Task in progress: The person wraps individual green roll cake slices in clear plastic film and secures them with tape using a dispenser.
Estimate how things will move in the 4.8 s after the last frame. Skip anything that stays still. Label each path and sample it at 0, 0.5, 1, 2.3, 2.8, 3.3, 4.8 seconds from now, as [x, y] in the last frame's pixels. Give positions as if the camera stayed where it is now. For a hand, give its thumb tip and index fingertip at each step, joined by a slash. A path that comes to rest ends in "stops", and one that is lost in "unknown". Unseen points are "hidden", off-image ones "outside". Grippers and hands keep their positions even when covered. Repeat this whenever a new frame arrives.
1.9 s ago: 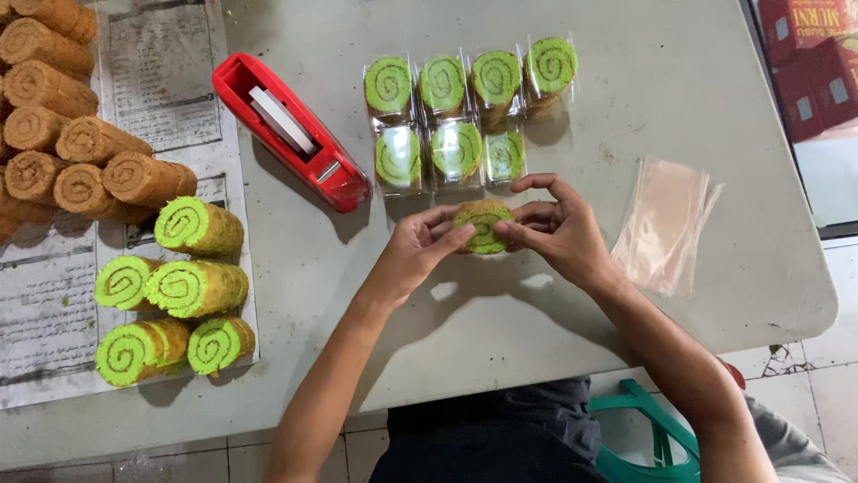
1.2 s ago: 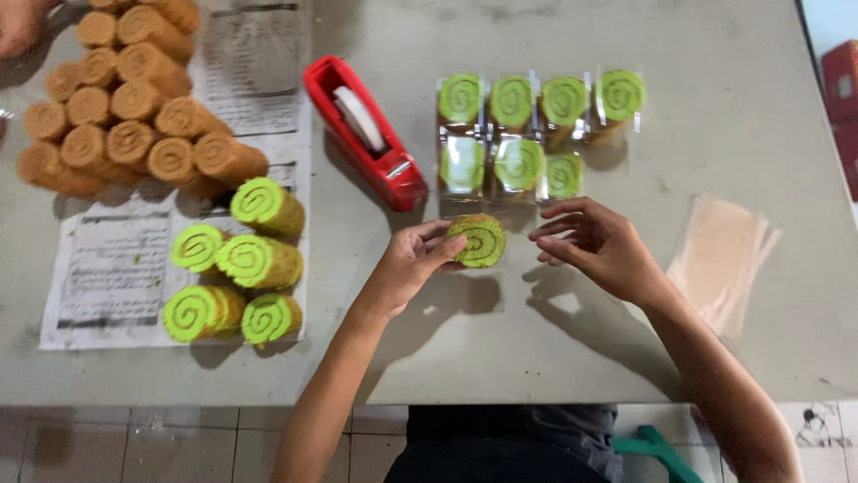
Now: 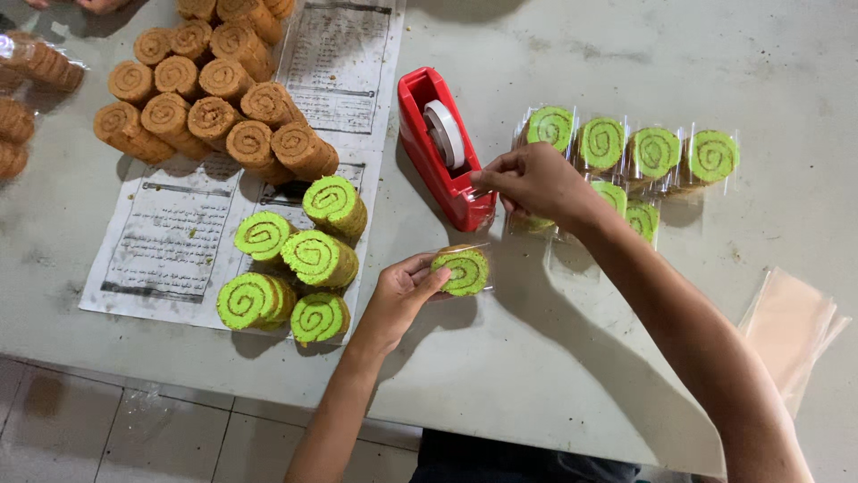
green roll cake slice in clear film: [460, 271] [461, 270] [464, 274] [478, 275] [480, 276] [477, 275] [668, 247]
left hand: [448, 272]/[454, 257] [450, 271]/[455, 257] [455, 275]/[459, 262] [472, 275]/[477, 258] [476, 276]/[480, 259] [472, 274]/[476, 257] [614, 300]/[611, 280]
right hand: [478, 179]/[479, 187] [491, 204]/[489, 217] [483, 210]/[499, 226] [495, 300]/[489, 244] [481, 279]/[495, 238] [478, 285]/[493, 244] [693, 259]/[681, 251]

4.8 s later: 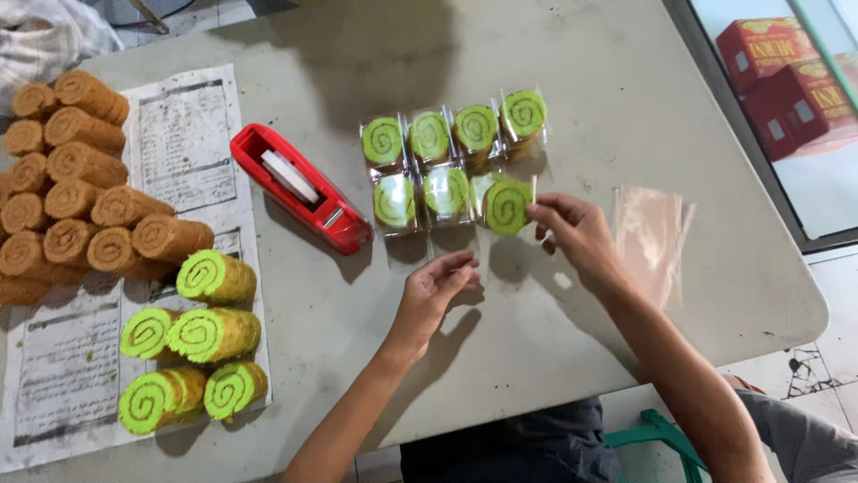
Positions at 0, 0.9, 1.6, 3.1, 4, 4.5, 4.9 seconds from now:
green roll cake slice in clear film: [508, 207] [491, 188] [498, 192] stops
clear plastic film sheet: hidden hidden hidden [707, 260] [451, 278] [429, 287] [373, 382]
left hand: [473, 271]/[474, 253] [466, 273]/[470, 263] [465, 273]/[472, 263] [461, 273]/[467, 266] [439, 258]/[466, 240] [400, 250]/[432, 234] [354, 358]/[385, 335]
right hand: [528, 210]/[522, 205] [510, 182]/[512, 171] [716, 212]/[731, 197] [750, 244]/[749, 241] [467, 290]/[468, 278] [515, 302]/[517, 292] [408, 296]/[406, 282]

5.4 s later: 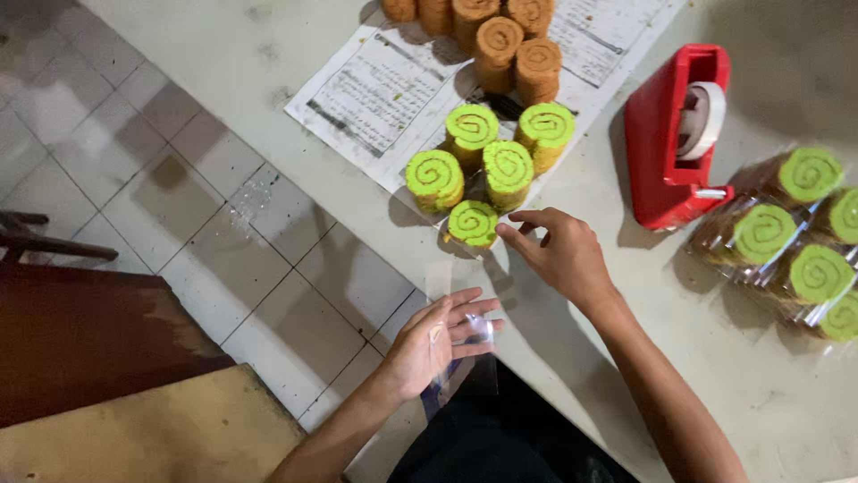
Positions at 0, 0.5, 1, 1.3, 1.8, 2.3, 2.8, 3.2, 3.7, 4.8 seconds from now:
green roll cake slice: [472, 223] [470, 225] [468, 230] [471, 232] [552, 277] [671, 307] [755, 328] [748, 328] [747, 312] [742, 337]
clear plastic film sheet: [460, 330] [442, 323] [446, 320] [446, 323] [532, 301] [659, 303] [745, 332] [751, 331] [750, 328] [756, 339]
left hand: [449, 298]/[481, 288] [429, 290]/[460, 282] [431, 286]/[464, 278] [433, 286]/[467, 277] [501, 245]/[554, 262] [661, 253]/[697, 283] [769, 277]/[790, 307] [778, 290]/[802, 315] [773, 271]/[800, 299] [752, 302]/[778, 316]
right hand: [498, 226]/[514, 218] [480, 228]/[495, 212] [477, 234]/[491, 215] [481, 239]/[490, 218] [573, 288]/[584, 257] [694, 341]/[731, 293] [768, 366]/[843, 329] [761, 362]/[830, 332] [733, 370]/[748, 369] [762, 360]/[777, 359]

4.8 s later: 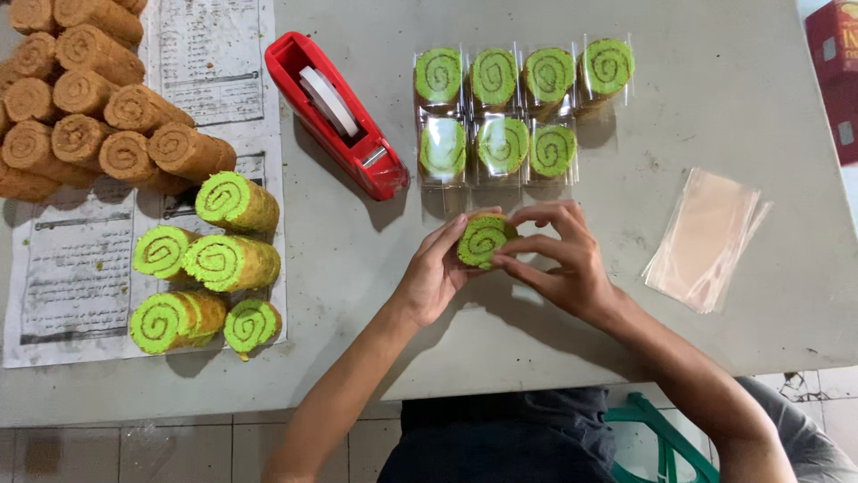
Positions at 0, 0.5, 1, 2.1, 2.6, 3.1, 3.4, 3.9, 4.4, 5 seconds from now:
green roll cake slice: [487, 241] [493, 245] [499, 250] [497, 248] [496, 250] [498, 247] [500, 244] [502, 243] [436, 240] [362, 253]
clear plastic film sheet: [484, 244] [492, 242] [503, 234] [497, 247] [494, 248] [494, 245] [498, 244] [502, 243] [436, 240] [362, 253]
left hand: [461, 218]/[493, 207] [472, 225]/[499, 212] [474, 231]/[492, 210] [492, 243]/[495, 230] [494, 245]/[496, 227] [490, 241]/[493, 220] [489, 249]/[490, 214] [494, 246]/[492, 222] [424, 245]/[426, 226] [347, 259]/[350, 240]
right hand: [495, 259]/[498, 253] [498, 245]/[516, 229] [502, 255]/[528, 184] [510, 252]/[506, 243] [514, 247]/[507, 241] [510, 249]/[526, 208] [515, 247]/[531, 205] [518, 246]/[532, 205] [510, 236]/[510, 198] [358, 128]/[372, 126]

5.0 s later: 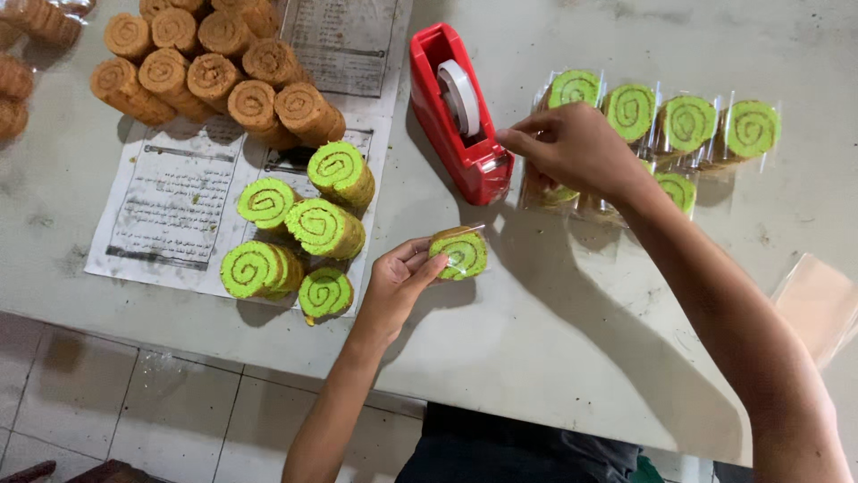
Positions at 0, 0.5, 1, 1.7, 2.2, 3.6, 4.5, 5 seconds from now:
green roll cake slice: [459, 254] [457, 252] [459, 253] [463, 254] [474, 255] [552, 258] [551, 250] [605, 267]
clear plastic film sheet: [459, 254] [457, 252] [459, 253] [463, 254] [474, 255] [552, 258] [551, 250] [605, 267]
left hand: [446, 257]/[448, 238] [443, 254]/[445, 236] [447, 258]/[449, 238] [451, 260]/[453, 240] [463, 259]/[463, 241] [545, 264]/[545, 241] [543, 254]/[540, 236] [602, 281]/[592, 263]
right hand: [503, 135]/[509, 134] [491, 146]/[492, 154] [508, 168]/[507, 184] [499, 190]/[507, 197] [538, 260]/[535, 242] [558, 259]/[581, 225] [577, 289]/[582, 258] [630, 275]/[620, 269]

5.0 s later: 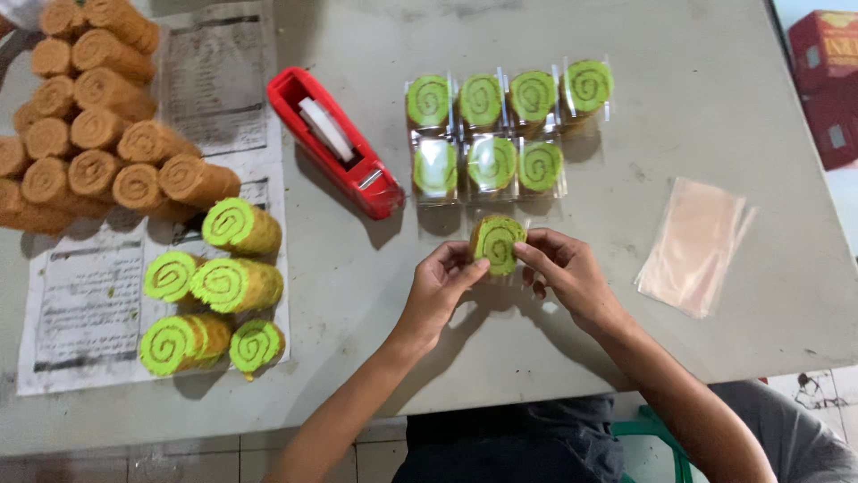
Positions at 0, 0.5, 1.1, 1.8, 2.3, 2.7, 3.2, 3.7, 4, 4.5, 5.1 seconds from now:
green roll cake slice: [499, 246] [562, 173] [541, 164] stops
clear plastic film sheet: [499, 246] [562, 173] [541, 164] stops
clear plastic film sheet: hidden hidden hidden hidden [710, 243] [713, 245] [723, 250] [714, 246] [710, 247] [775, 279] [683, 261]
left hand: [487, 261]/[482, 246] [513, 260]/[510, 245] [508, 260]/[508, 252] [504, 264]/[506, 258] [495, 263]/[497, 261] [494, 265]/[497, 263] [496, 265]/[500, 263] [570, 288]/[569, 285] [671, 289]/[682, 269] [677, 301]/[670, 272] [717, 224]/[747, 223]
right hand: [517, 247]/[512, 244] [588, 167]/[578, 172] [558, 156]/[569, 151] [762, 203]/[765, 204] [722, 253]/[753, 244] [737, 256]/[748, 261] [776, 257]/[770, 251] [758, 263]/[739, 256] [753, 265]/[746, 256] [820, 281]/[817, 264] [705, 273]/[701, 257]

